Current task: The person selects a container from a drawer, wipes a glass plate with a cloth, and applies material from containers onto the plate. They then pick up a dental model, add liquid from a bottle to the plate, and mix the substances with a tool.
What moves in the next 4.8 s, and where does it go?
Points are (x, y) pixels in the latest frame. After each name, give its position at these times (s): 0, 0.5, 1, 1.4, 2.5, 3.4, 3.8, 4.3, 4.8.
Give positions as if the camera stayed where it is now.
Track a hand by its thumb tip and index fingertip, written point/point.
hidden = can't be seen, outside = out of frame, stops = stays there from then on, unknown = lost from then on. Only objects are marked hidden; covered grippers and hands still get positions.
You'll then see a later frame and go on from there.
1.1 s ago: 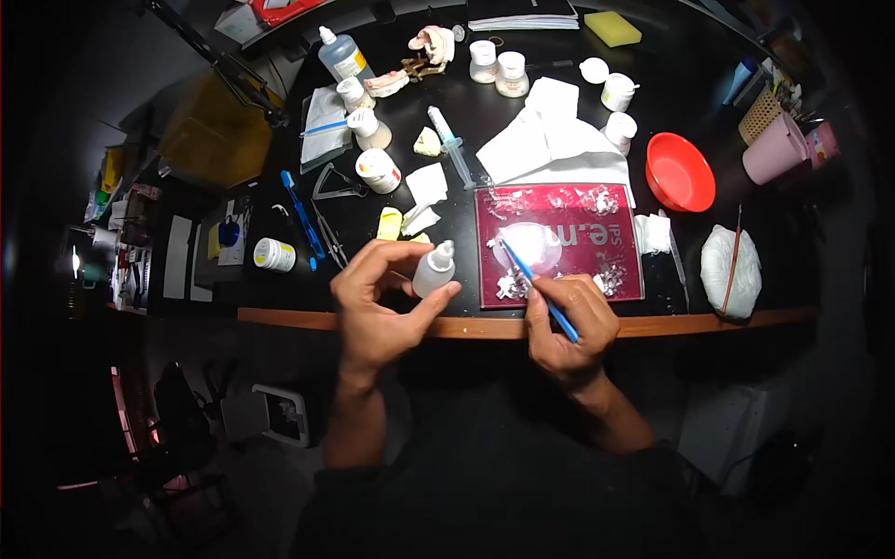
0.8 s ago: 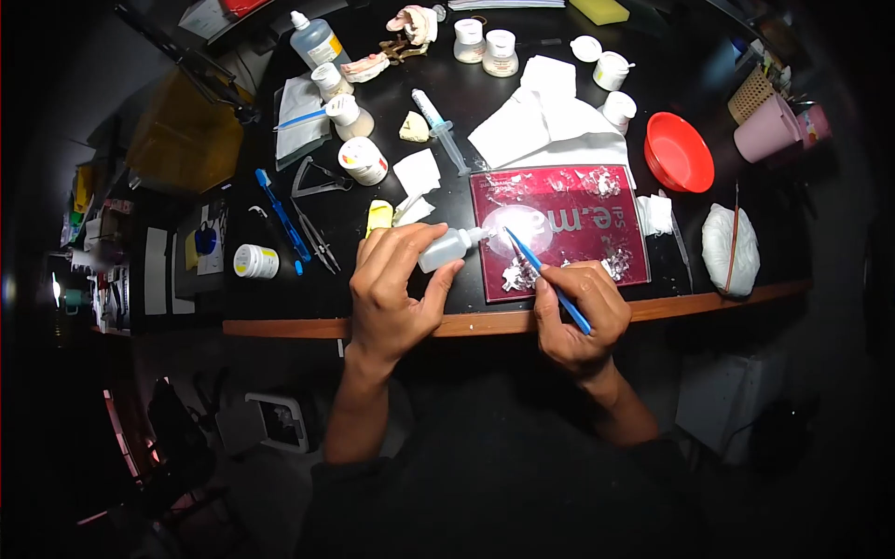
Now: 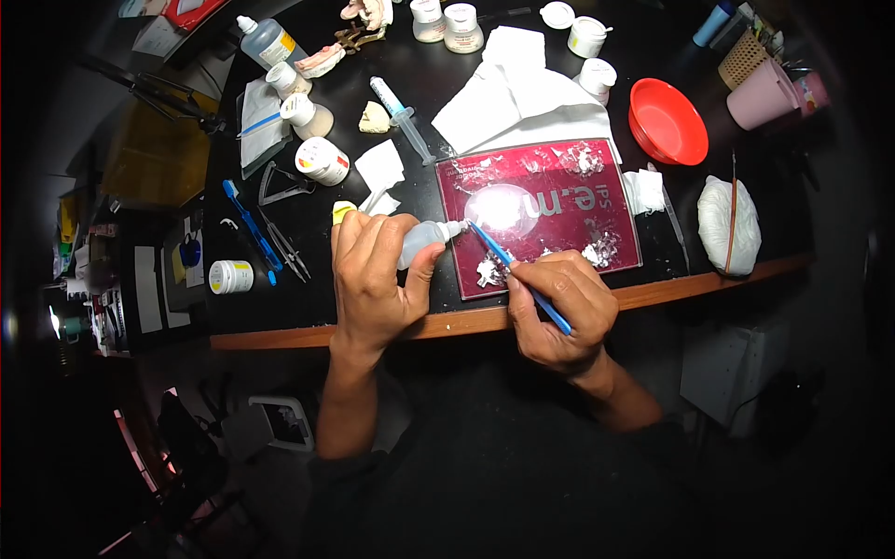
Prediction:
small translucent dropper bottle: (425, 240) (384, 248) (349, 255) (329, 261) stops
blue plastic mixing spatula: (520, 277) (515, 276) (513, 281) (504, 284) stops
left hand: (446, 244)/(418, 230) (380, 257)/(367, 227) (349, 270)/(337, 240) (325, 274)/(317, 248) (323, 277)/(317, 245) (323, 278)/(316, 246) stops
right hand: (518, 277)/(516, 264) (512, 278)/(510, 266) (516, 284)/(510, 275) (506, 286)/(499, 278) (506, 292)/(495, 284) (509, 286)/(504, 281) (512, 285)/(509, 282) (510, 290)/(501, 284) (506, 292)/(497, 285)

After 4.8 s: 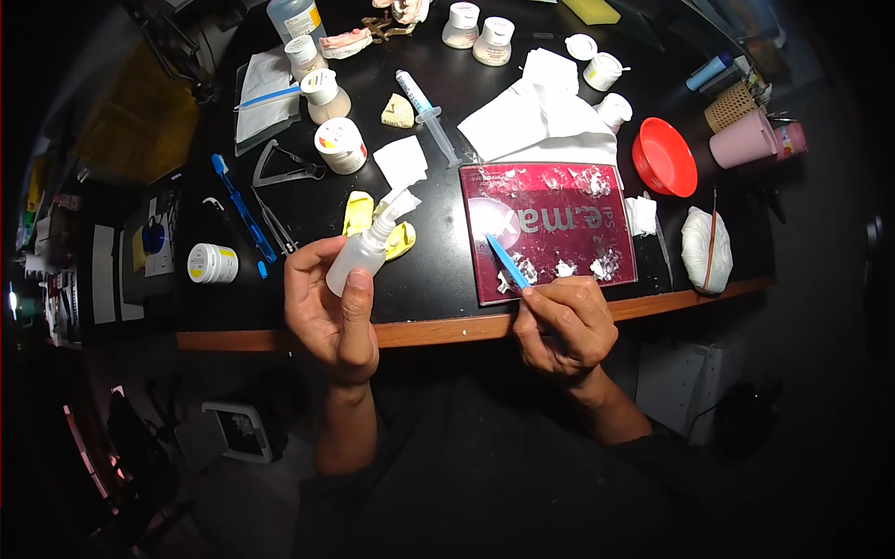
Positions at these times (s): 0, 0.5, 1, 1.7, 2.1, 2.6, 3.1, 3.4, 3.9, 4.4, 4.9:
small translucent dropper bottle: (359, 256) (360, 257) (361, 256) (360, 255) (357, 256) (355, 258) (353, 258) (353, 258) (342, 257) (311, 261) (329, 280)
blue plastic mixing spatula: (526, 286) (529, 287) (532, 288) (532, 289) (715, 194) (709, 197) (734, 213) (735, 229) (695, 151) (675, 147) (680, 162)
left hand: (357, 275)/(340, 237) (357, 275)/(340, 237) (355, 276)/(337, 239) (356, 275)/(341, 238) (350, 273)/(335, 240) (343, 271)/(329, 238) (340, 271)/(327, 239) (339, 270)/(325, 240) (339, 273)/(315, 242) (322, 284)/(294, 247) (338, 294)/(309, 271)
right hand: (528, 299)/(529, 290) (532, 294)/(533, 291) (530, 301)/(531, 293) (534, 300)/(533, 293) (709, 185)/(711, 183) (703, 186)/(703, 187) (734, 207)/(732, 205) (734, 226)/(732, 225) (697, 157)/(706, 162) (681, 159)/(693, 168) (656, 197)/(662, 197)

